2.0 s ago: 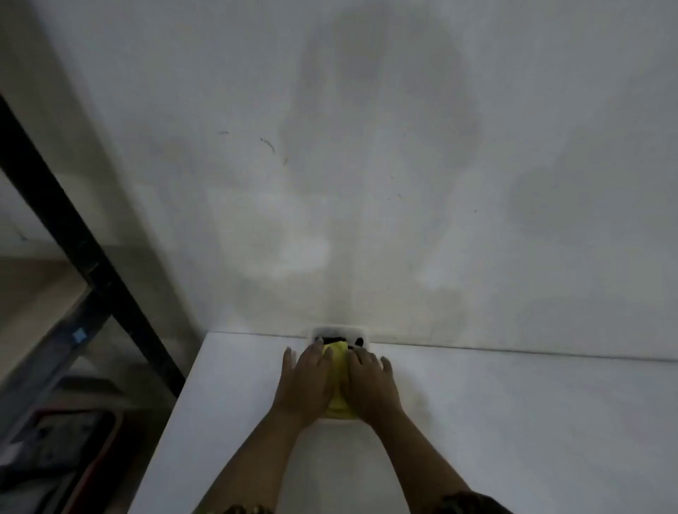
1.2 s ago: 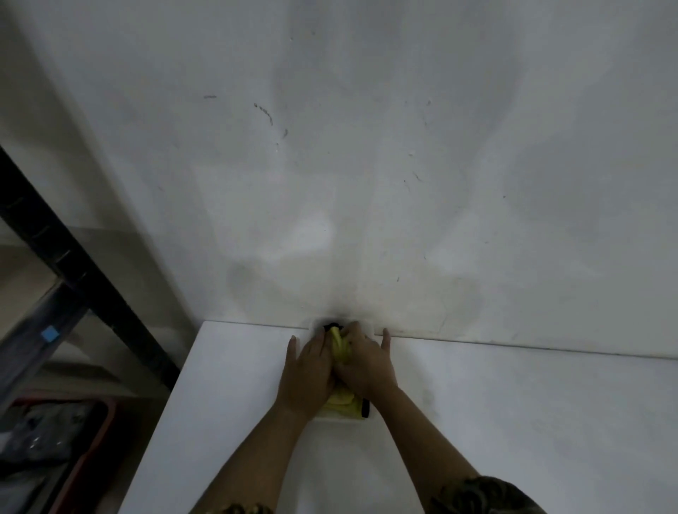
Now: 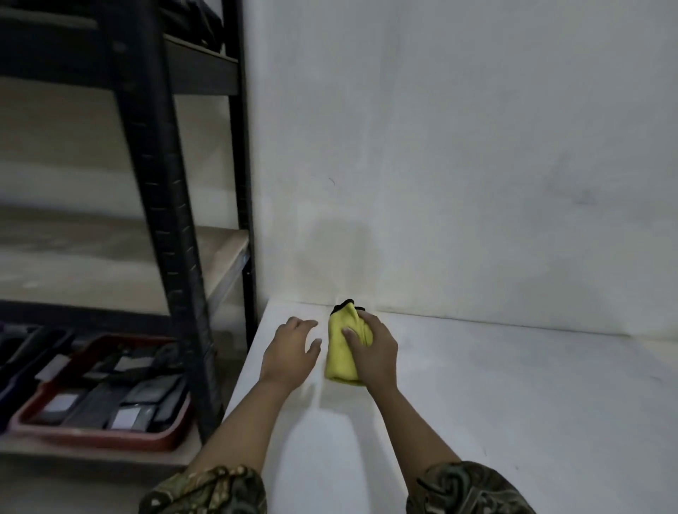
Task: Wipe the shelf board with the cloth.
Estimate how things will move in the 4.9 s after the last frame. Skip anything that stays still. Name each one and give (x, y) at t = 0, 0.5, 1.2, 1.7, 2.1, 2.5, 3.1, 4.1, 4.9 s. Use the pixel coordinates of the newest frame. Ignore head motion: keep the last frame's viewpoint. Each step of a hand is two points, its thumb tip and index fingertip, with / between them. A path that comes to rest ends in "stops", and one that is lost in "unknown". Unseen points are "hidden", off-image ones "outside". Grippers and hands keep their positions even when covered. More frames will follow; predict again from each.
yellow cloth with black trim: (346, 341) (211, 397) outside outside outside (57, 215) (90, 233) (78, 244) (208, 241)
left hand: (318, 334)/(315, 316) (149, 380)/(152, 341) outside outside outside outside outside outside/(16, 236) outside/(15, 236)
right hand: (345, 329)/(354, 312) (213, 369)/(239, 341) outside outside outside (66, 220)/(83, 205) (95, 242)/(112, 222) (98, 252)/(92, 230) (202, 241)/(219, 236)

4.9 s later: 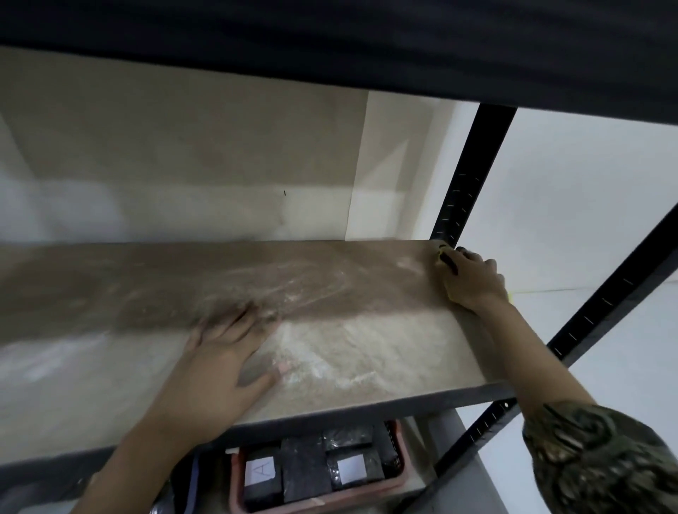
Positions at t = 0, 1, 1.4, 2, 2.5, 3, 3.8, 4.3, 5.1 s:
yellow cloth with black trim: (462, 267) (396, 263) (408, 252) (404, 266) (449, 279) (458, 288) (362, 343) (357, 339) (191, 375)
left hand: (284, 365)/(281, 307) (284, 365)/(284, 308) (287, 365)/(284, 308) (283, 366)/(286, 313) (284, 368)/(285, 311) (288, 370)/(286, 314) (274, 352)/(283, 314) (129, 369)/(147, 322) (126, 358)/(150, 322)
right hand: (443, 266)/(442, 255) (380, 265)/(371, 251) (390, 247)/(391, 234) (388, 265)/(382, 249) (433, 277)/(437, 257) (452, 287)/(448, 259) (347, 356)/(335, 318) (334, 344)/(342, 313) (208, 399)/(157, 363)

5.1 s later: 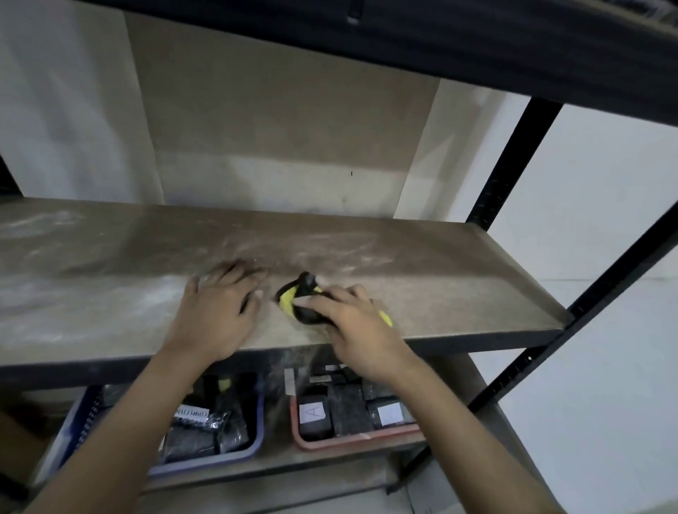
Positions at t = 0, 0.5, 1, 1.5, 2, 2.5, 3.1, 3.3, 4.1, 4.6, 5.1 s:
yellow cloth with black trim: (316, 303) (341, 300) (498, 281) (513, 268) (391, 234) (393, 233) (385, 230) (298, 245) (362, 251) (327, 280) (312, 309)
left hand: (258, 291)/(267, 267) (253, 287)/(267, 264) (288, 280)/(295, 257) (342, 285)/(328, 258) (340, 284)/(330, 254) (250, 281)/(244, 257) (222, 287)/(226, 260) (219, 286)/(225, 260) (215, 285)/(222, 266) (209, 289)/(215, 267) (209, 292)/(216, 267)
right hand: (327, 322)/(292, 292) (329, 311)/(320, 281) (484, 277)/(485, 262) (500, 271)/(505, 256) (383, 241)/(373, 232) (379, 231)/(380, 219) (374, 226)/(380, 217) (294, 250)/(282, 232) (354, 245)/(347, 224) (340, 280)/(317, 250) (332, 310)/(299, 282)

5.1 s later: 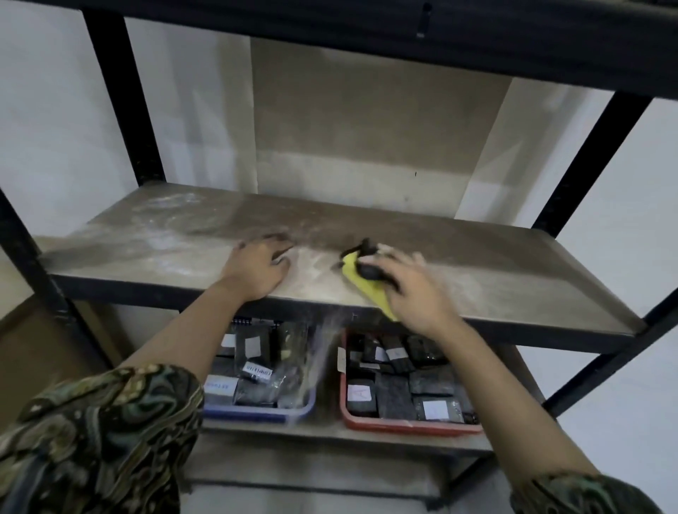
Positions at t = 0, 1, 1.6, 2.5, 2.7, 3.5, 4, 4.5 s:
yellow cloth with black trim: (370, 277) (321, 268) (315, 250) (369, 220) (475, 236) (410, 233) (532, 253) (435, 277)
left hand: (289, 256)/(295, 240) (284, 253)/(297, 238) (282, 255)/(293, 239) (265, 242)/(274, 229) (269, 247)/(274, 230) (258, 246)/(273, 230) (388, 247)/(390, 233) (392, 258)/(398, 241)
right hand: (387, 279)/(361, 252) (319, 283)/(301, 260) (307, 263)/(298, 244) (365, 226)/(358, 209) (466, 230)/(471, 223) (407, 227)/(402, 210) (528, 255)/(520, 238) (435, 298)/(416, 278)

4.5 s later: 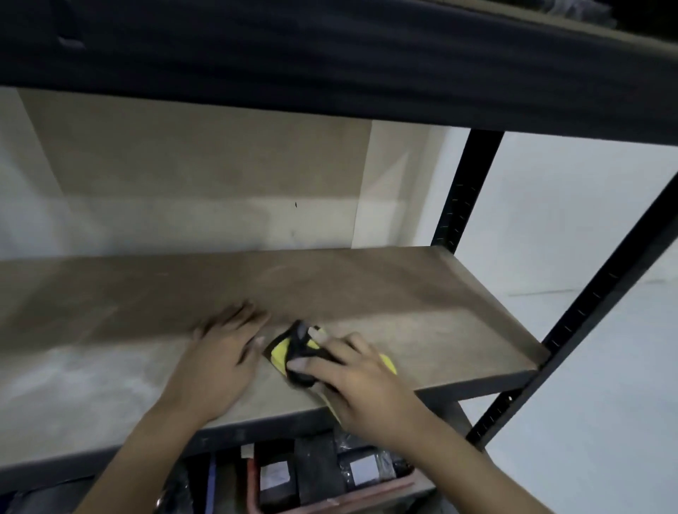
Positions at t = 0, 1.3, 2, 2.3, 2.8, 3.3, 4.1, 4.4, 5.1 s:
yellow cloth with black trim: (312, 357) (381, 264) (386, 262) (432, 248) (356, 252) (260, 266) (408, 276) (173, 395) (410, 314)
left hand: (262, 332)/(271, 303) (265, 334)/(274, 297) (264, 337)/(274, 301) (263, 335)/(275, 298) (210, 336)/(225, 301) (104, 350)/(117, 322) (106, 356)/(116, 323) (102, 353)/(116, 326) (195, 356)/(205, 326)
right hand: (314, 386)/(287, 364) (366, 273)/(376, 226) (395, 266)/(379, 246) (417, 257)/(422, 240) (357, 256)/(363, 240) (265, 277)/(249, 258) (407, 278)/(408, 265) (186, 403)/(154, 367) (423, 329)/(411, 294)

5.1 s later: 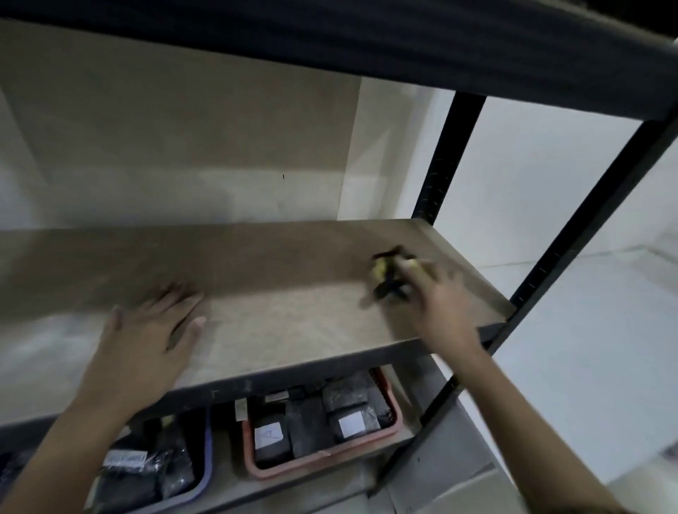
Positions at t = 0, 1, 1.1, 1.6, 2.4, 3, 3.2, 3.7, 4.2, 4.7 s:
yellow cloth with black trim: (398, 276) (444, 248) (428, 238) (242, 270) (208, 277) (116, 278) (268, 248) (25, 307) (75, 316) (15, 335)
left hand: (202, 317)/(204, 292) (203, 318)/(205, 294) (204, 317)/(206, 293) (189, 314)/(205, 290) outside outside outside outside outside (68, 347)/(38, 293)
right hand: (410, 289)/(399, 258) (438, 245)/(443, 240) (415, 234)/(420, 226) (248, 272)/(231, 259) (212, 276)/(211, 249) (138, 298)/(103, 256) (264, 255)/(279, 236) (34, 319)/(13, 288) (40, 314)/(83, 276) (118, 310)/(111, 298)

